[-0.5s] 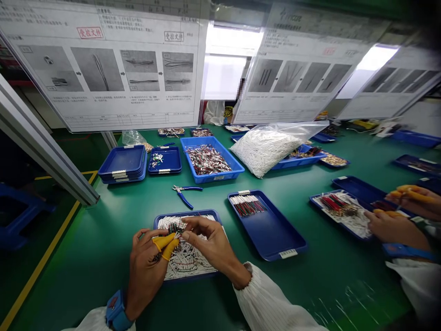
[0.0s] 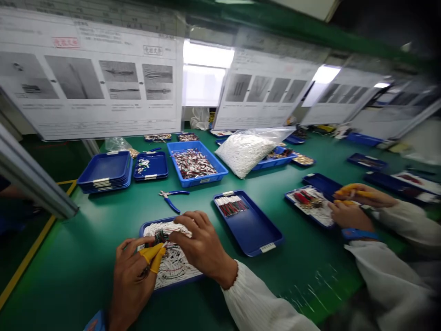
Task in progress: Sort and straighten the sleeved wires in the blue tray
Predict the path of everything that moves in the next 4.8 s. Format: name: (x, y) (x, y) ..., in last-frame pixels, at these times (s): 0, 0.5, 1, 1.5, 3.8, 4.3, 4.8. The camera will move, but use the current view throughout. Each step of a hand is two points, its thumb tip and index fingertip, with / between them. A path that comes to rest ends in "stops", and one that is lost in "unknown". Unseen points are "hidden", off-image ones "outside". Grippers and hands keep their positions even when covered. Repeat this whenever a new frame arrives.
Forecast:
bundle of thin coloured wires: (153, 250) (154, 246) (155, 245) (156, 244) (166, 242) (157, 244) (156, 243)
white-sleeved wire: (167, 236) (218, 200) (241, 201) (234, 205) hidden hidden hidden
left hand: (159, 252)/(158, 266) (159, 249)/(154, 229) (153, 248)/(156, 234) (156, 245)/(157, 231) (168, 258)/(171, 253) (164, 249)/(165, 248) (164, 248)/(166, 244)
right hand: (176, 234)/(170, 237) (225, 204)/(222, 205) (249, 198)/(247, 200) (230, 201)/(227, 200) (186, 217)/(189, 223) (200, 230)/(193, 227) (190, 224)/(189, 228)

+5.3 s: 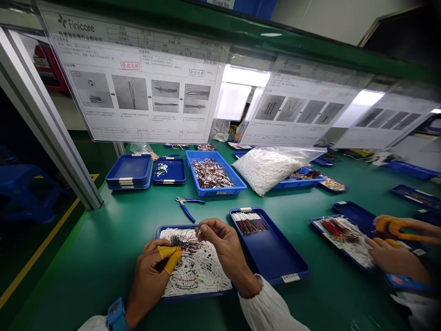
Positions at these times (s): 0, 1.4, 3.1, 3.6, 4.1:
left hand: (179, 253)/(180, 252) (179, 255)/(181, 254) (182, 255)/(184, 254) (187, 260)/(184, 253) (180, 258)/(181, 256)
right hand: (202, 225)/(200, 228) (192, 227)/(192, 229) (205, 234)/(201, 237) unknown

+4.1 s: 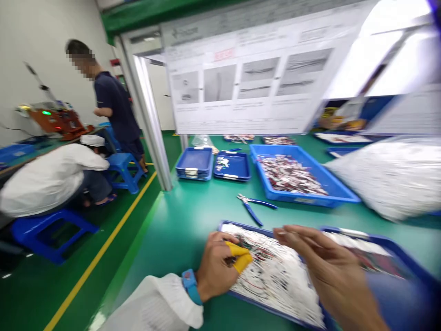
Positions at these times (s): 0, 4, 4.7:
white-sleeved wire: (277, 235) (249, 250) (252, 244)
right hand: (282, 235)/(280, 232) (250, 247)/(245, 239) (254, 246)/(260, 264)

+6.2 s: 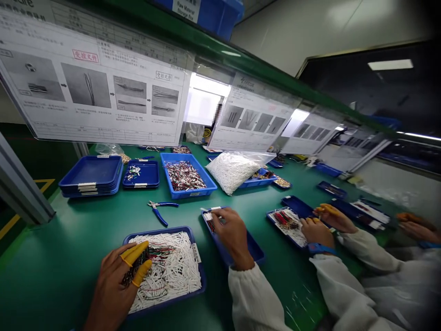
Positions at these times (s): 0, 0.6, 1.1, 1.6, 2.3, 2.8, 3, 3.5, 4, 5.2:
white-sleeved wire: (209, 212) (223, 221) hidden hidden hidden hidden hidden hidden hidden hidden
white-sleeved wire: hidden hidden hidden (167, 241) (167, 232) (180, 226) (158, 252) (155, 251) (151, 253) hidden
left hand: (147, 265)/(145, 246) (146, 261)/(148, 247) (142, 260)/(147, 245) (145, 262)/(149, 247) (152, 265)/(152, 262) (156, 270)/(153, 258) (155, 271)/(153, 256) (149, 265)/(148, 276) (152, 268)/(150, 279) (162, 268)/(150, 274)
right hand: (214, 216)/(210, 215) (224, 216)/(223, 215) (171, 248)/(168, 250) (167, 242)/(167, 250) (164, 236)/(164, 242) (177, 231)/(177, 239) (158, 248)/(159, 258) (155, 249)/(153, 247) (153, 253)/(152, 245) unknown

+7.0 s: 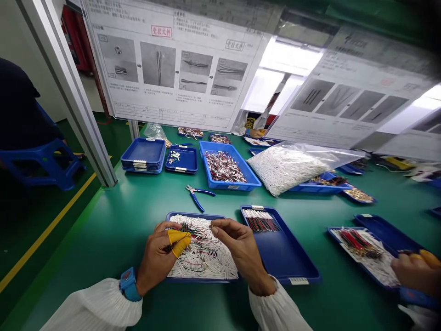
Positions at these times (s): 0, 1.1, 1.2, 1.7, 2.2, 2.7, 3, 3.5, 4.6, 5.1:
white-sleeved wire: (209, 227) (191, 234) (190, 234) (210, 220) (210, 225) (209, 219) (205, 224) (202, 229) (215, 223) (203, 224)
right hand: (211, 228)/(211, 225) (191, 238)/(192, 234) (190, 238)/(190, 236) (217, 218)/(214, 218) (218, 224)/(214, 224) (216, 223)/(212, 220) (213, 221)/(211, 219) (208, 225)/(206, 225) (218, 222)/(217, 225) (206, 217)/(206, 219)

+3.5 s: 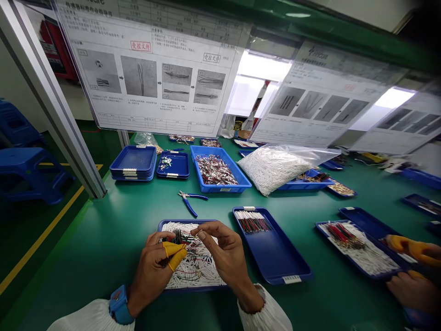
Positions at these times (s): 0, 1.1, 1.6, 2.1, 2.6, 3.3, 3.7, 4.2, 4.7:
white-sleeved wire: (192, 236) (207, 229) (193, 232) (191, 232) (190, 232) (184, 239) (188, 234) (183, 238) (185, 237)
right hand: (199, 232)/(196, 231) (210, 227)/(209, 230) (196, 224)/(197, 226) (194, 224)/(195, 226) (193, 225)/(193, 226) (186, 237)/(185, 229) (184, 236)/(186, 241) (185, 237)/(184, 233) (187, 236)/(187, 242)

